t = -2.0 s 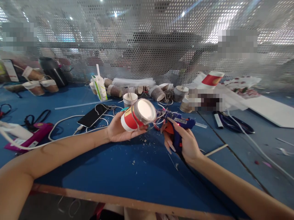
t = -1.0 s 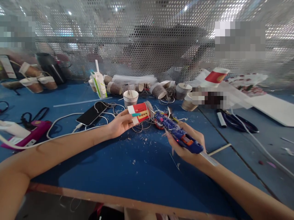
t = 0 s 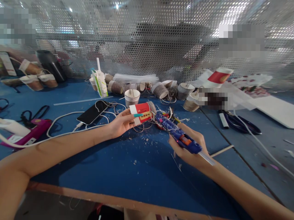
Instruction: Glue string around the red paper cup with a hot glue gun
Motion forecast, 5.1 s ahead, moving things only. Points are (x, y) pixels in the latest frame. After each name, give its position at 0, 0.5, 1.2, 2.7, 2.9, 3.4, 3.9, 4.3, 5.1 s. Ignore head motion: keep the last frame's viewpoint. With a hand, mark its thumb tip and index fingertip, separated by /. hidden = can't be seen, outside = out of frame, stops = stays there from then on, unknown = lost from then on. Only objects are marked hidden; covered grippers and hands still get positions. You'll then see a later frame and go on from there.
red paper cup: (142, 113) (141, 112) (140, 111) (142, 110) (142, 110) (145, 119) (145, 119) (144, 119) (143, 116)
blue hot glue gun: (179, 134) (177, 133) (177, 135) (175, 125) (171, 123) stops
brown twine string: (143, 127) (143, 127) (144, 126) (147, 124) (148, 123) (152, 111) (152, 111) (151, 111) (150, 108)
left hand: (137, 115)/(138, 104) (134, 112)/(137, 103) (132, 108)/(138, 106) (134, 111)/(138, 107) (137, 117)/(138, 110) (142, 134)/(146, 120) (146, 134)/(142, 118) (147, 133)/(140, 117) (146, 130)/(139, 115)
right hand: (171, 135)/(179, 141) (171, 135)/(179, 142) (172, 137)/(178, 142) (166, 127)/(181, 113) (166, 134)/(175, 116) (166, 147)/(161, 141) (175, 137)/(171, 138) (189, 121)/(183, 131) unknown

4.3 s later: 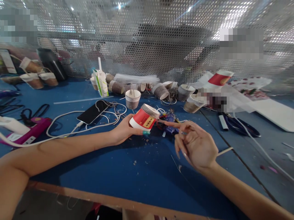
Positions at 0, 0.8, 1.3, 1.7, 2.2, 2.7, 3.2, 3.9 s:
red paper cup: (144, 119) (144, 116) (147, 121) (146, 120) (148, 121) (146, 125) (146, 124) (137, 113)
brown twine string: (152, 111) (150, 108) (155, 113) (154, 111) (154, 113) (150, 115) (150, 114) (146, 125)
left hand: (147, 134)/(140, 118) (147, 131)/(139, 116) (146, 136)/(146, 118) (141, 129)/(147, 121) (144, 134)/(146, 117) (144, 138)/(150, 121) (140, 131)/(152, 124) (137, 118)/(138, 109)

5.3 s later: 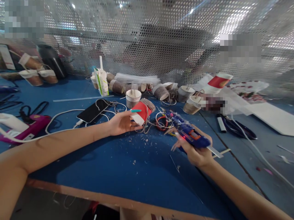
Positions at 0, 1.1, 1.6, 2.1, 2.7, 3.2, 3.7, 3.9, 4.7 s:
red paper cup: (142, 112) (146, 117) (145, 116) (145, 114) (144, 113) stops
blue hot glue gun: (191, 133) (182, 140) (183, 139) (184, 139) (184, 139) (184, 139) (182, 139) stops
left hand: (135, 112)/(140, 112) (138, 118)/(143, 114) (136, 116)/(143, 114) (135, 112)/(145, 114) (132, 109)/(145, 115) (132, 107)/(145, 116) (132, 107)/(144, 115) (132, 107)/(144, 115) (130, 113)/(143, 117)
right hand: (173, 134)/(175, 133) (169, 137)/(175, 144) (169, 138)/(177, 145) (171, 137)/(178, 145) (173, 136)/(178, 146) (174, 137)/(182, 147) (173, 137)/(181, 147) (173, 137)/(180, 147) (172, 136)/(178, 145)

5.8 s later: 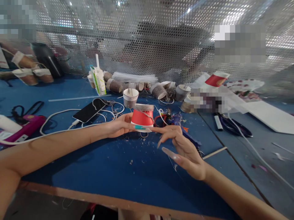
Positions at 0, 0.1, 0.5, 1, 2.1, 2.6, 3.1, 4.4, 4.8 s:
red paper cup: (142, 118) (143, 119) (142, 116) (143, 116) (135, 108) (138, 114) (141, 117) (144, 122) (145, 126)
brown twine string: (148, 116) (149, 117) (149, 113) (154, 119) (163, 119) (167, 126) (168, 131) (149, 114) (151, 120)
left hand: (138, 128)/(143, 117) (137, 130)/(144, 119) (130, 121)/(146, 121) (130, 119)/(148, 123) (123, 106)/(142, 113) (122, 118)/(141, 119) (128, 124)/(145, 120) (134, 131)/(147, 122) (139, 137)/(148, 121)
right hand: (170, 153)/(161, 144) (171, 150)/(162, 145) (185, 125)/(177, 141) (152, 141)/(153, 126) (193, 123)/(190, 119) (189, 119)/(196, 115) unknown

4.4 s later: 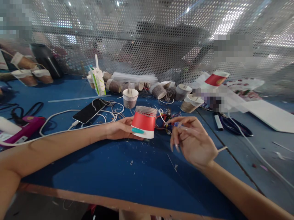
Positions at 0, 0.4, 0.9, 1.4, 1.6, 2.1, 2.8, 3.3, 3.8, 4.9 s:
red paper cup: (144, 122) (145, 126) (145, 127) (139, 127) (140, 128) (140, 126) (142, 128) (142, 126) (142, 126) (140, 124)
brown twine string: (149, 114) (151, 120) (149, 123) (144, 124) (145, 125) (145, 121) (147, 125) (150, 125) (150, 125) (151, 128)
left hand: (134, 131)/(147, 122) (139, 137)/(148, 121) (141, 141)/(147, 122) (140, 140)/(148, 125) (141, 141)/(148, 127) (141, 138)/(148, 127) (142, 141)/(147, 126) (141, 134)/(148, 122) (142, 136)/(147, 122) (140, 133)/(144, 121)
right hand: (183, 126)/(182, 126) (176, 136)/(172, 137) (168, 155)/(160, 152) (164, 148)/(157, 150) (167, 145)/(160, 147) (181, 134)/(175, 139) (173, 142)/(166, 146) (179, 138)/(174, 145) (188, 131)/(178, 139) (185, 123)/(182, 138)

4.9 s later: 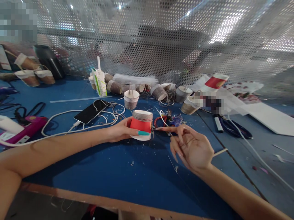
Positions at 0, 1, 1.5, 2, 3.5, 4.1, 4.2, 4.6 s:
red paper cup: (141, 125) (140, 118) (141, 120) (143, 125) (143, 125) (139, 121) (139, 120) (138, 115)
blue hot glue gun: (176, 122) (176, 122) (176, 122) (176, 122) (176, 122) (176, 122) (176, 122) (180, 130)
brown twine string: (152, 129) (148, 116) (148, 115) (151, 122) (152, 142) (155, 138) (160, 139) (158, 138)
left hand: (141, 134)/(145, 122) (136, 130)/(146, 116) (133, 131)/(147, 121) (131, 134)/(150, 126) (139, 139)/(148, 125) (139, 134)/(146, 122) (138, 132)/(145, 120) (136, 126)/(144, 116)
right hand: (185, 125)/(183, 139) (189, 122)/(185, 131) unknown

